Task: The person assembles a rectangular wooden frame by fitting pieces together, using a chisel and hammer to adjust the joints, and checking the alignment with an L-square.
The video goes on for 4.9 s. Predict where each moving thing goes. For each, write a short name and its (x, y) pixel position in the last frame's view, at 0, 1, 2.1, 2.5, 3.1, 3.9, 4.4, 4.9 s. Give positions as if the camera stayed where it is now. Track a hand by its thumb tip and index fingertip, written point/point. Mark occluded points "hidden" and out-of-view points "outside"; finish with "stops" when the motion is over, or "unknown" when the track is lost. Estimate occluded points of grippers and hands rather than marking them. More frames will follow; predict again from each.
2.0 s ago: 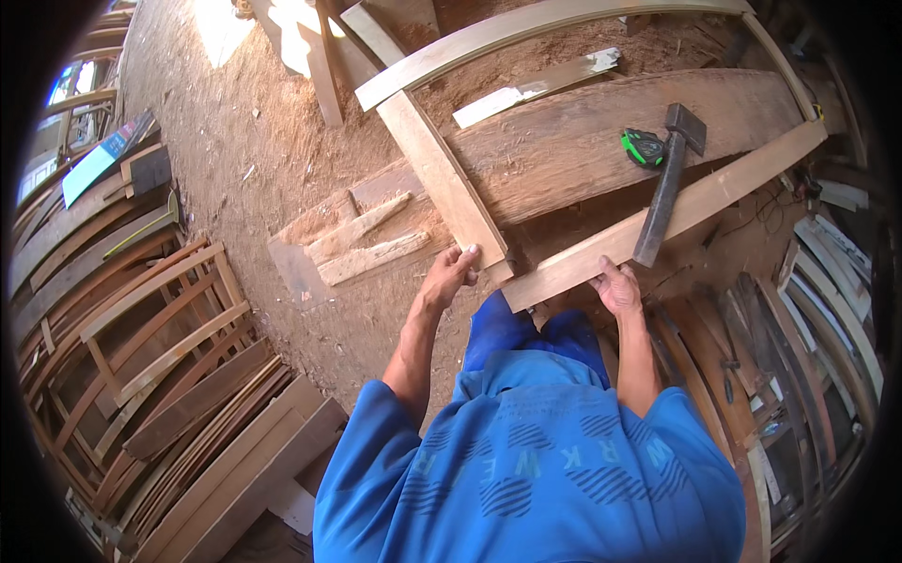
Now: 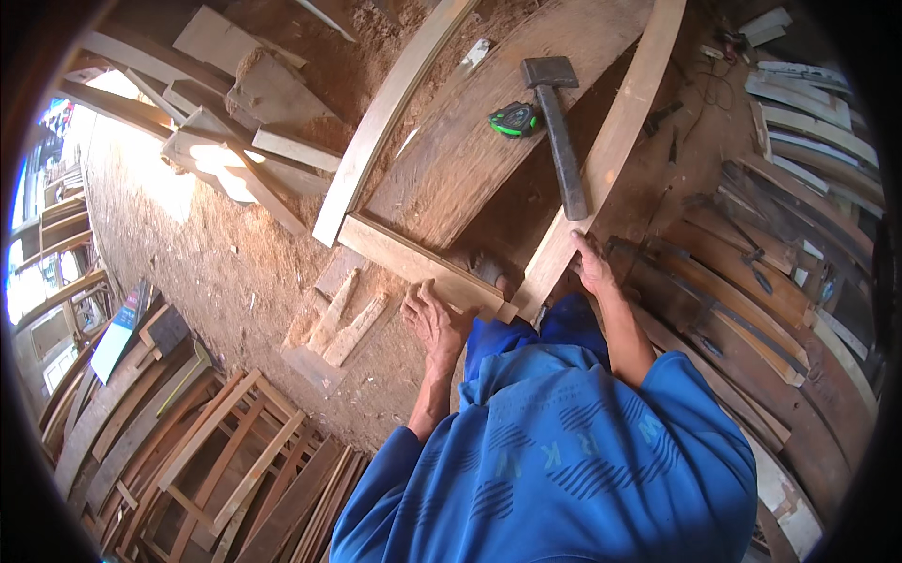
dark-handled chisel: (674, 145) (674, 145) (674, 145) (674, 145) (664, 159) (667, 280) (587, 356) (570, 357)
light rectangular wooden frame: (609, 155) (552, 109) (552, 109) (552, 109) (552, 109) (552, 109) (582, 152) (591, 133)
left hand: (476, 310)/(429, 283) (451, 301)/(457, 256) (425, 335)/(391, 323) (447, 298)/(426, 304) (445, 281)/(429, 286) (451, 270)/(422, 232) (457, 249)/(441, 235) (430, 251)/(440, 249)
right hand: (573, 235)/(577, 228) (583, 343)/(583, 348) (656, 221)/(659, 221) (663, 184)/(667, 178) (650, 173)/(653, 177) (643, 322)/(642, 306) (595, 376)/(593, 344) (588, 364)/(581, 336)

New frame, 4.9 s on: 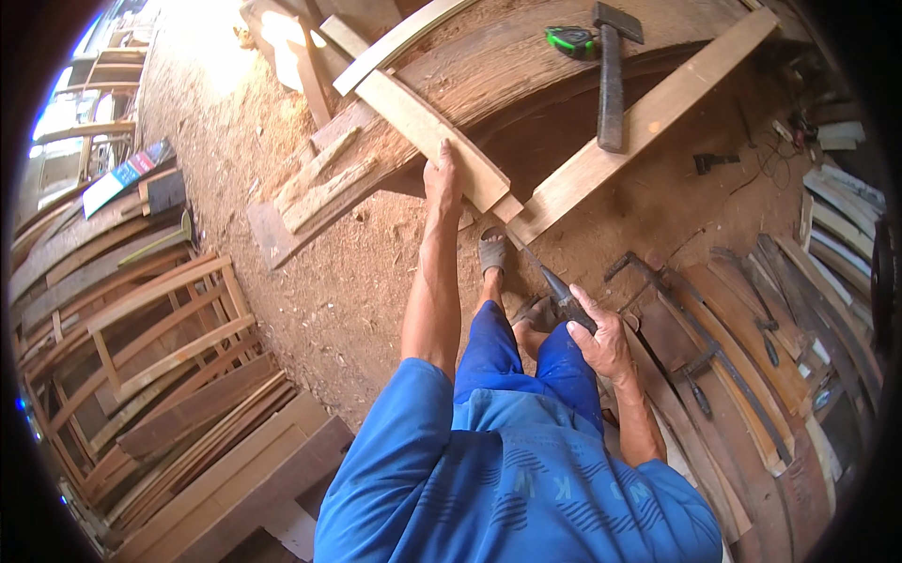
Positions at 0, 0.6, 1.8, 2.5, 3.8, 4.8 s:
dark wooden mallet: (612, 68) (612, 68) (612, 68) (612, 68) (622, 52) (492, 151)
dark-handled chisel: (558, 289) (557, 279) (551, 276) (587, 256) (435, 181) (313, 282)
light rectangular wooden frame: (645, 124) (653, 118) (665, 112) stops
left hand: (442, 142)/(453, 154) (448, 141)/(448, 146) (446, 141)/(450, 142) (460, 145)/(428, 131) (454, 197)/(455, 174) (319, 296)/(322, 292)
right hand: (574, 324)/(576, 289) (575, 316)/(579, 280) (567, 318)/(575, 283) (571, 288)/(577, 276) (598, 119)/(615, 124) (478, 182)/(504, 180)

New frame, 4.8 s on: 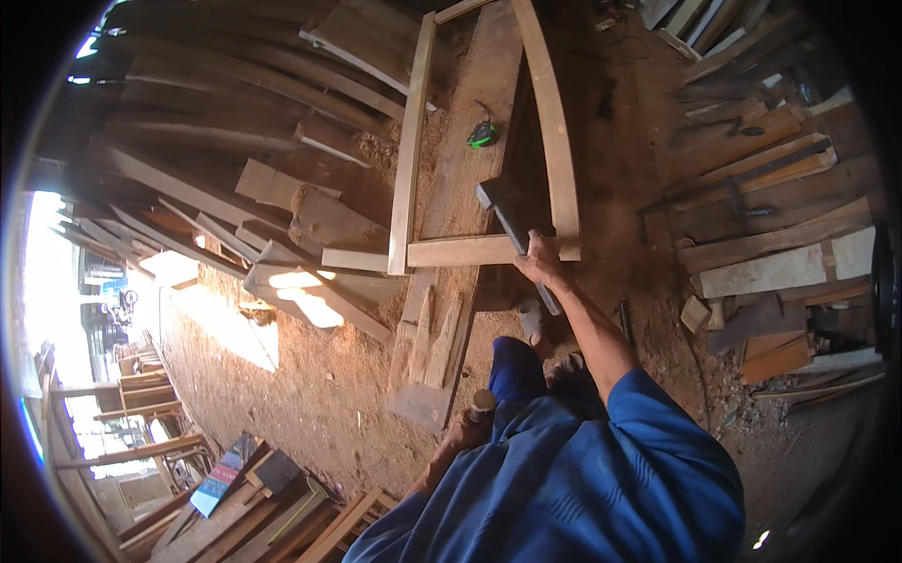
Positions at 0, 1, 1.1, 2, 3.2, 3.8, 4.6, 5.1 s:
dark wooden mallet: (509, 231) (505, 218) (502, 219) (663, 299) (666, 305) (670, 307) (673, 304) (686, 286)
dark-handled chisel: (479, 411) hidden hidden (617, 220) (610, 236) (614, 235) (608, 239) (609, 251)
left hand: (489, 426)/(489, 422) (364, 418)/(365, 415) (349, 398)/(349, 394) (638, 221)/(632, 222) (634, 239)/(625, 241) (640, 247)/(633, 244) (632, 251)/(626, 246) (629, 266)/(621, 262)
right hand: (519, 256)/(529, 241) (511, 246)/(526, 229) (504, 249)/(520, 233) (641, 289)/(643, 294) (651, 296)/(648, 301) (657, 296)/(652, 301) (659, 293)/(654, 299) (670, 279)/(671, 289)

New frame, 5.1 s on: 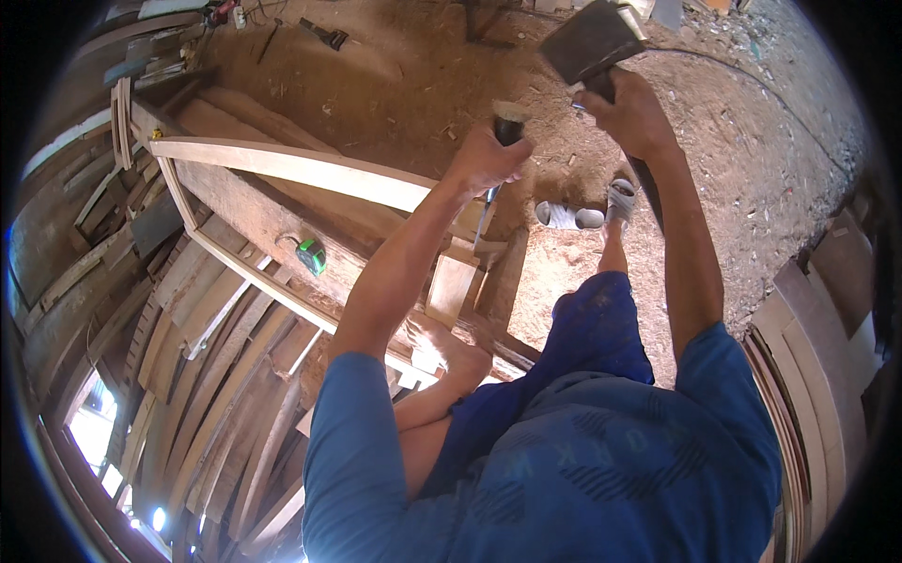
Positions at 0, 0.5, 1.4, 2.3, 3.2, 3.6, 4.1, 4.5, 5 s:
dark wooden mallet: (606, 77) (604, 108) (612, 139) (603, 117) (622, 148) (645, 130) (524, 187) (528, 186) (529, 207)
dark-handled chisel: (498, 166) (510, 175) (528, 187) (509, 185) (489, 173) (506, 169) (423, 223) (395, 253) (357, 220)
light rectangular wooden frame: (318, 169) (318, 169) (318, 169) (318, 169) (318, 169) (318, 169) (311, 164) (314, 165) (302, 183)
left hand: (533, 143)/(521, 153) (546, 158)/(537, 152) (563, 180)/(560, 161) (542, 174)/(541, 159) (522, 155)/(513, 158) (543, 152)/(535, 144) (440, 249)/(439, 219) (409, 260)/(397, 239) (394, 202)/(376, 167)
right hand: (580, 93)/(596, 91) (586, 127)/(601, 119) (604, 156)/(616, 150) (587, 136)/(600, 131) (602, 159)/(609, 161) (619, 140)/(625, 146) (501, 200)/(513, 187) (502, 197)/(514, 184) (509, 226)/(519, 208)

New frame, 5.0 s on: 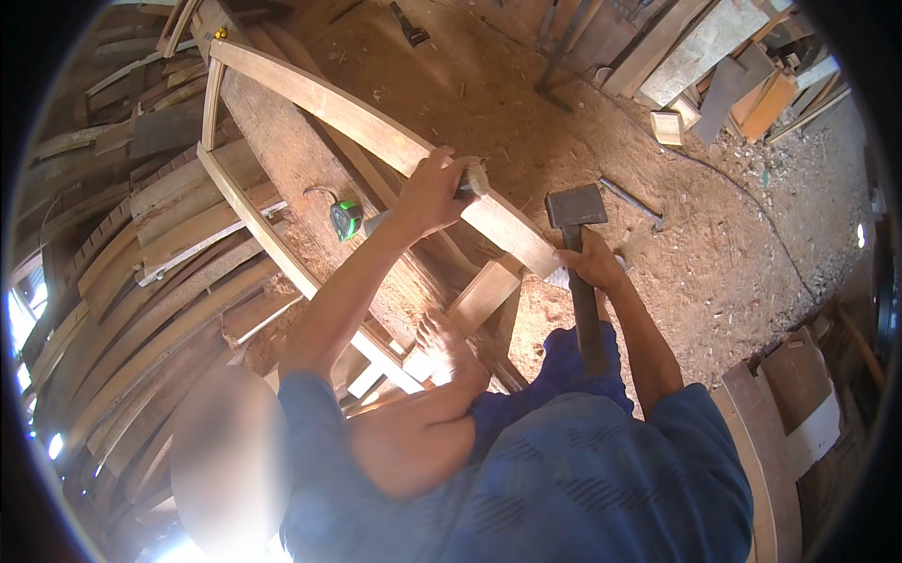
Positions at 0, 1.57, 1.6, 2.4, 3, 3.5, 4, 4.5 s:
dark wooden mallet: (578, 246) (561, 243) (561, 244) (583, 320) (581, 334) (587, 278) (531, 231) (550, 239)
dark-handled chisel: (430, 197) (428, 211) (429, 212) (430, 201) (429, 200) (422, 208) (360, 364) (363, 344)
light rectangular wooden frame: (388, 138) (386, 149) (386, 150) (384, 150) (387, 152) (380, 154) (379, 162) (402, 160)
left hand: (472, 195)/(473, 157) (480, 225)/(488, 203) (481, 225)/(488, 203) (476, 221)/(490, 204) (473, 222)/(488, 201) (467, 216)/(482, 196) (356, 354)/(347, 352) (378, 345)/(370, 344)
right hand: (558, 256)/(566, 245) (557, 251)/(561, 236) (556, 254)/(559, 236) (570, 287)/(568, 302) (570, 303)/(564, 317) (570, 271)/(574, 274) (507, 229)/(512, 216) (525, 235)/(534, 225)

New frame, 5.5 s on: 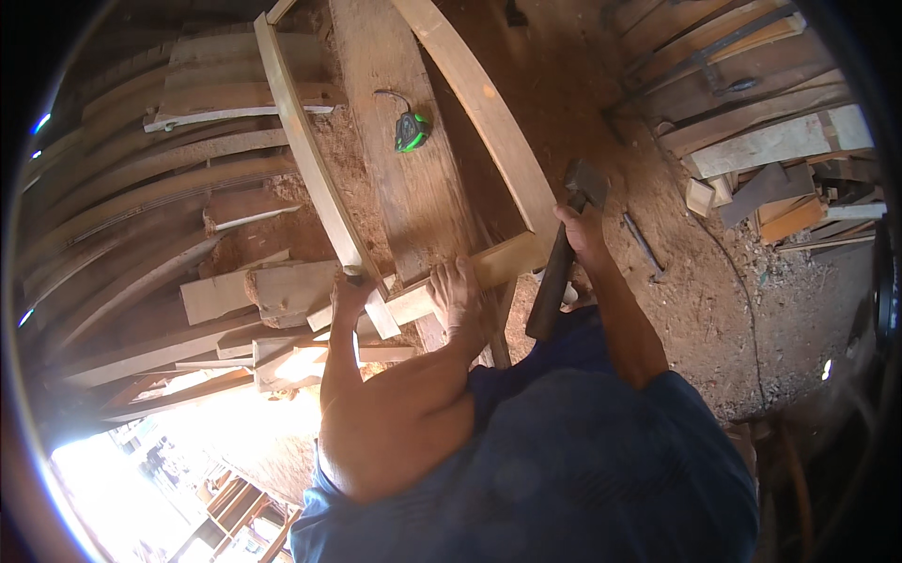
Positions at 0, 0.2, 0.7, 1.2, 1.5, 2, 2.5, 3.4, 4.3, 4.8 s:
dark wooden mallet: (571, 228) (575, 236) (578, 240) (617, 246) (607, 273) (617, 273) (609, 266) (598, 271) (587, 260) (602, 261)
dark-handled chisel: (352, 279) (354, 279) (347, 271) (465, 182) (483, 181) (484, 177) (475, 212) (466, 254) (463, 250) (457, 251)
light rectangular wooden frame: (486, 110) (492, 118) (497, 129) (492, 119) (488, 117) (487, 114) (488, 116) (485, 111) (481, 113) (488, 125)
left hand: (368, 275)/(360, 271) (367, 278)/(361, 273) (364, 265)/(353, 259) (499, 196)/(537, 171) (515, 205)/(555, 191) (518, 202)/(552, 188) (512, 231)/(543, 213) (500, 283)/(542, 254) (497, 280)/(537, 252) (497, 273)/(530, 248)
right hand: (557, 206)/(563, 199) (559, 212)/(567, 205) (561, 222)/(565, 209) (598, 232)/(601, 229) (591, 282)/(598, 263) (596, 278)/(610, 262) (591, 269)/(601, 257) (585, 283)/(600, 268) (564, 256)/(573, 252) (581, 259)/(588, 254)

